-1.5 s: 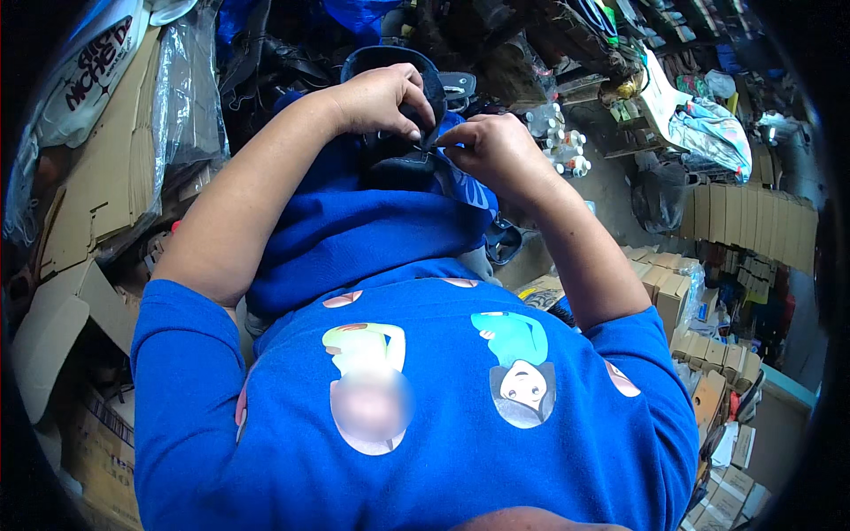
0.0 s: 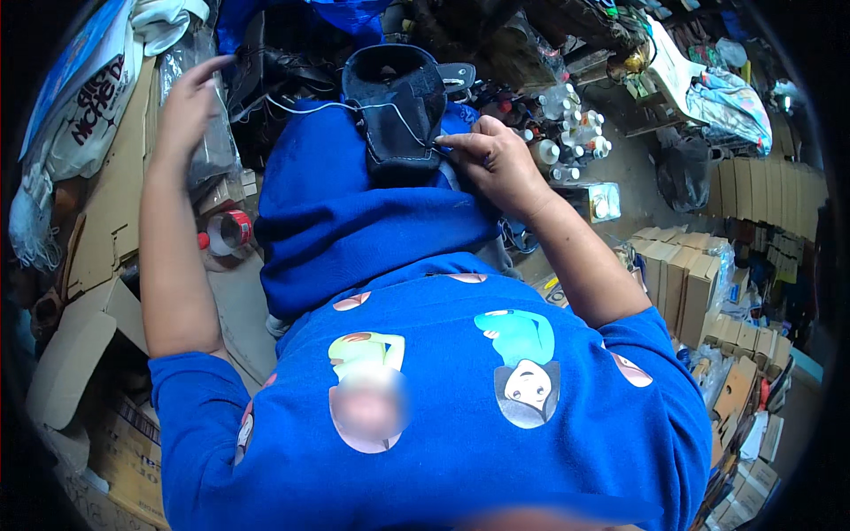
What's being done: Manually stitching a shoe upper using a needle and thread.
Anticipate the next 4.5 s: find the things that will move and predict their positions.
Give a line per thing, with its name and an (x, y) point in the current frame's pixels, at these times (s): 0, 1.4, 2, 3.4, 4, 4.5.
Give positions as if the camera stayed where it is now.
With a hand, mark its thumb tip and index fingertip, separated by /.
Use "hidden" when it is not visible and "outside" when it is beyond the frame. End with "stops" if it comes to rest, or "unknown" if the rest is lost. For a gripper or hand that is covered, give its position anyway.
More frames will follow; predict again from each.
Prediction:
black leather shoe upper: (396, 109) (394, 103) (396, 102) (399, 94) (388, 104) (380, 97)
white thread with needles: (390, 110) (412, 138) (414, 141) (440, 136) (404, 137) (409, 134)
left hand: (213, 86)/(231, 61) (390, 146)/(401, 139) (389, 150)/(396, 137) (400, 143)/(406, 145) (356, 154)/(367, 152) (353, 107)/(367, 115)
right hand: (456, 157)/(440, 143) (450, 150)/(432, 140) (445, 157)/(431, 142) (481, 100)/(484, 93) (453, 139)/(445, 138) (470, 41)/(444, 50)

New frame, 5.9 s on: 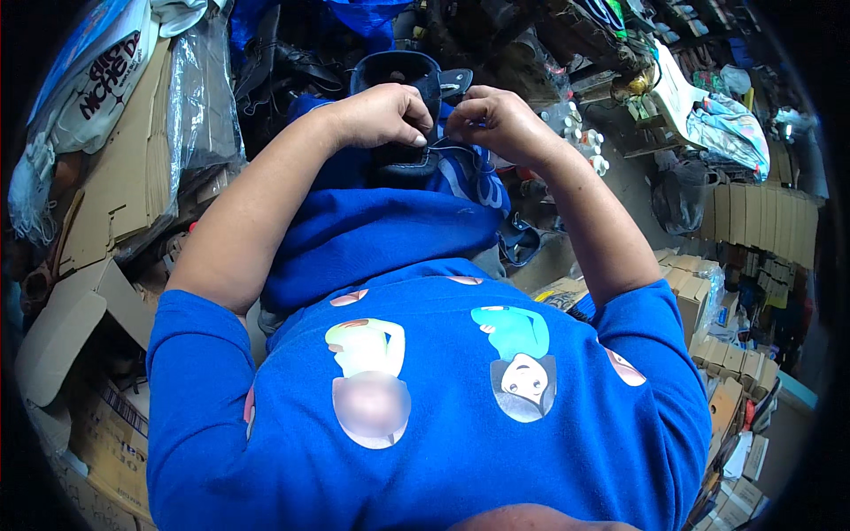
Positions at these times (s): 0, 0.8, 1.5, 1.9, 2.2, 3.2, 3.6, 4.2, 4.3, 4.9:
black leather shoe upper: (398, 88) (398, 90) (398, 92) (404, 89) (406, 93) (400, 108) (400, 108) (401, 141) (403, 134) (410, 81)
white thread with needles: (440, 147) (435, 152) (428, 150) (437, 155) (414, 144) (426, 145) (426, 147) (451, 154) (453, 167) (425, 155)
left hand: (419, 147)/(424, 136) (414, 148)/(431, 139) (406, 153)/(430, 144) (404, 140)/(420, 133) (407, 135)/(419, 120) (348, 65)/(347, 111) (314, 72)/(337, 107) (435, 112)/(410, 98) (439, 118)/(422, 119) (436, 140)/(439, 121)
right hand: (459, 134)/(452, 127) (455, 157)/(444, 147) (450, 153)/(440, 151) (466, 144)/(439, 142) (431, 149)/(428, 143) (473, 167)/(493, 178) (480, 180)/(495, 188) (535, 161)/(503, 163) (541, 160)/(517, 160) (434, 169)/(449, 160)

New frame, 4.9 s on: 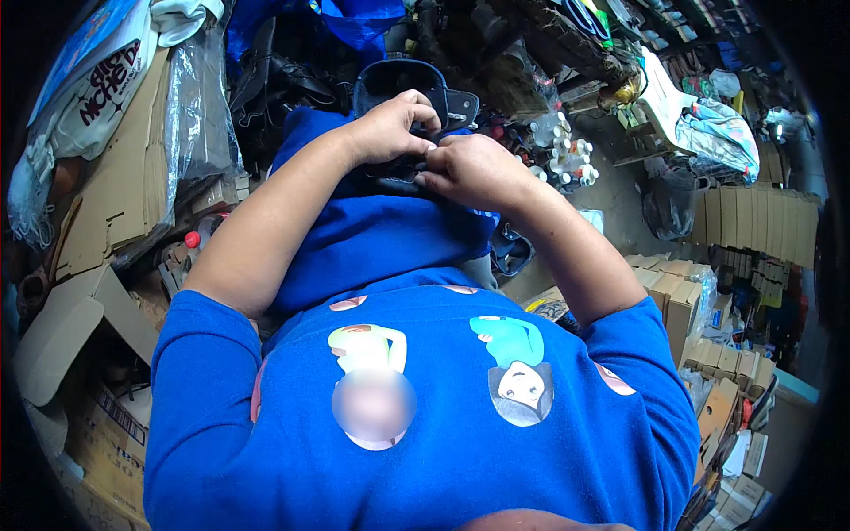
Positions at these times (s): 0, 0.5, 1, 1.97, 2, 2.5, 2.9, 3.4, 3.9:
black leather shoe upper: (402, 96) (396, 98) (398, 153) (398, 152) (398, 153) (393, 128) (394, 127) stops
white thread with needles: (417, 169) (441, 174) (424, 171) (427, 166) (426, 167) (352, 130) (395, 155) (415, 162) (414, 162)
left hand: (427, 154)/(431, 135) (413, 150)/(422, 139) (419, 150)/(430, 142) (413, 161)/(435, 147) (412, 161)/(435, 146) (203, 54)/(222, 30) (346, 171)/(357, 160) (378, 163)/(395, 156) (378, 167)/(396, 158)
right hand: (426, 182)/(440, 173) (474, 187)/(481, 185) (464, 174)/(448, 160) (463, 169)/(445, 158) (462, 170)/(444, 159) (447, 175)/(431, 161) (447, 188)/(429, 170) (454, 167)/(431, 161) (448, 172)/(428, 162)

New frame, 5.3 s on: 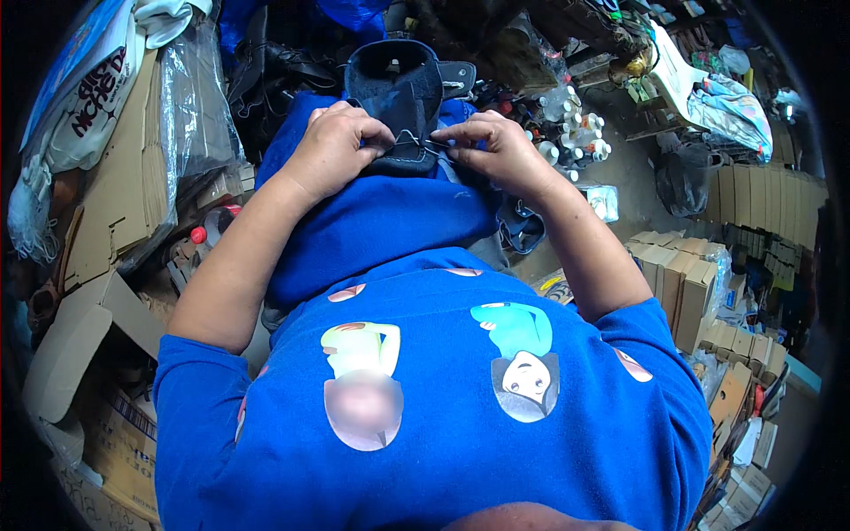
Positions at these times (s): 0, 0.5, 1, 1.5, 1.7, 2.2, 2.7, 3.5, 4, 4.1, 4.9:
white thread with needles: (417, 141) (417, 139) (415, 140) (415, 140) (415, 142) (415, 138) (417, 144) (423, 143) (457, 158) (464, 161) (408, 142)
left hand: (378, 153)/(388, 143) (384, 143)/(393, 137) (385, 147)/(391, 139) (390, 149)/(396, 142) (392, 156)/(392, 148) (391, 150)/(395, 140) (404, 152)/(401, 138) (389, 141)/(392, 133) (431, 146)/(409, 141) (436, 148)/(407, 145) (309, 156)/(322, 147)
right hand: (453, 154)/(437, 133) (449, 147)/(434, 132) (453, 151)/(435, 136) (453, 150)/(433, 136) (447, 161)/(433, 139) (444, 154)/(431, 136) (439, 153)/(426, 136) (450, 147)/(455, 141) (478, 168)/(484, 162) (486, 136)/(494, 133) (506, 139)/(493, 126)

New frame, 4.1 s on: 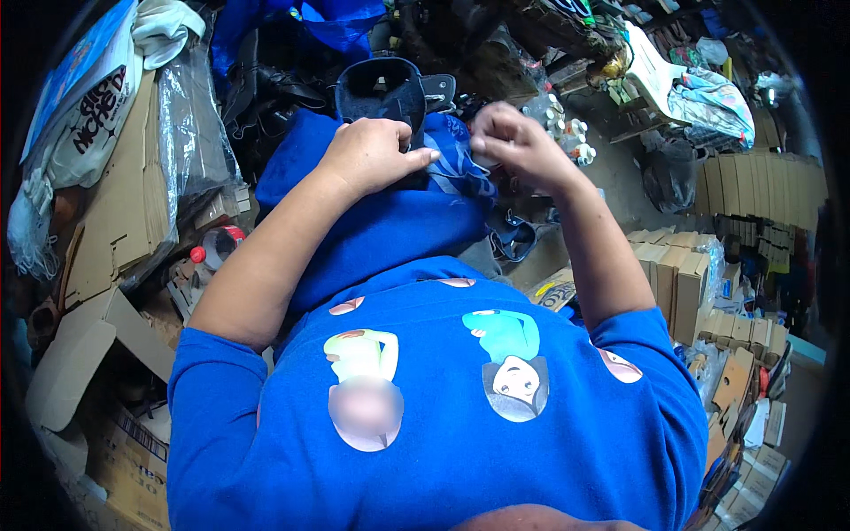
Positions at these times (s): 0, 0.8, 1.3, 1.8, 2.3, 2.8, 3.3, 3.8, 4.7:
white thread with needles: (454, 173) (400, 156) (398, 154) (394, 156) (391, 147) (426, 153) (412, 157) (409, 161) (405, 154)
left hand: (426, 161)/(399, 159) (306, 172)/(318, 163) (360, 158)/(357, 171) (153, 197)/(154, 197) (265, 138)/(266, 113) (407, 150)/(409, 134) (396, 159)/(420, 148) (386, 159)/(421, 150) (391, 150)/(402, 138)
right hand: (474, 147)/(481, 144) (494, 150)/(481, 138) (490, 103)/(475, 113) (629, 128)/(623, 136) (530, 134)/(520, 122) (448, 145)/(439, 137) (434, 167)/(427, 156) (439, 161)/(426, 155) (429, 153)/(417, 153)

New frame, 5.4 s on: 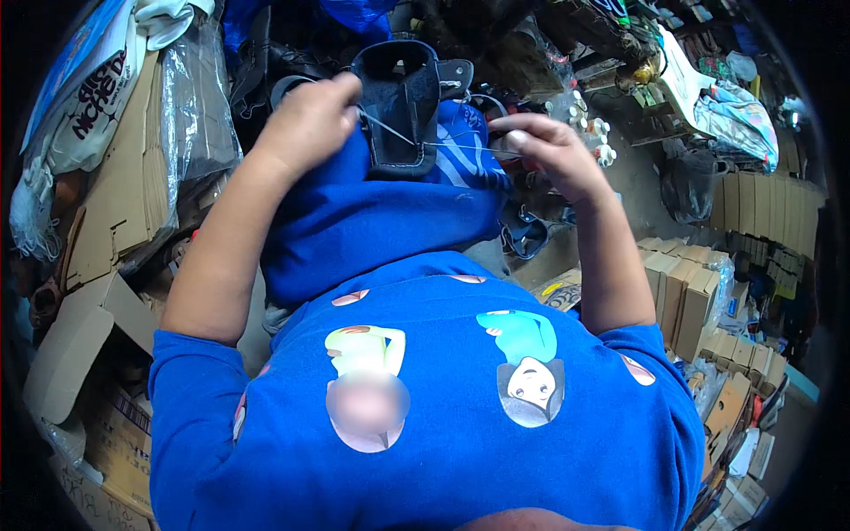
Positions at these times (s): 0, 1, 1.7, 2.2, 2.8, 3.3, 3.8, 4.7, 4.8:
black leather shoe upper: (398, 106) (398, 106) (401, 93) (406, 133) (409, 133) (408, 132) (410, 135) (402, 107) (402, 107)
white thread with needles: (420, 143) (408, 138) (447, 158) (436, 151) (439, 152) (435, 149) (438, 148) (403, 138) (410, 135)
left hand: (360, 110)/(352, 100) (285, 90)/(285, 61) (428, 133)/(436, 99) (421, 127)/(428, 118) (428, 127)/(441, 122) (424, 134)/(440, 121) (421, 139)/(437, 123) (356, 144)/(372, 134) (371, 143)/(384, 132)
right hand: (510, 138)/(493, 127) (542, 122)/(529, 115) (473, 178)/(488, 178) (470, 147)/(453, 136) (469, 142)/(450, 134) (467, 145)/(449, 138) (456, 147)/(447, 135) (458, 169)/(438, 145) (461, 163)/(440, 142)

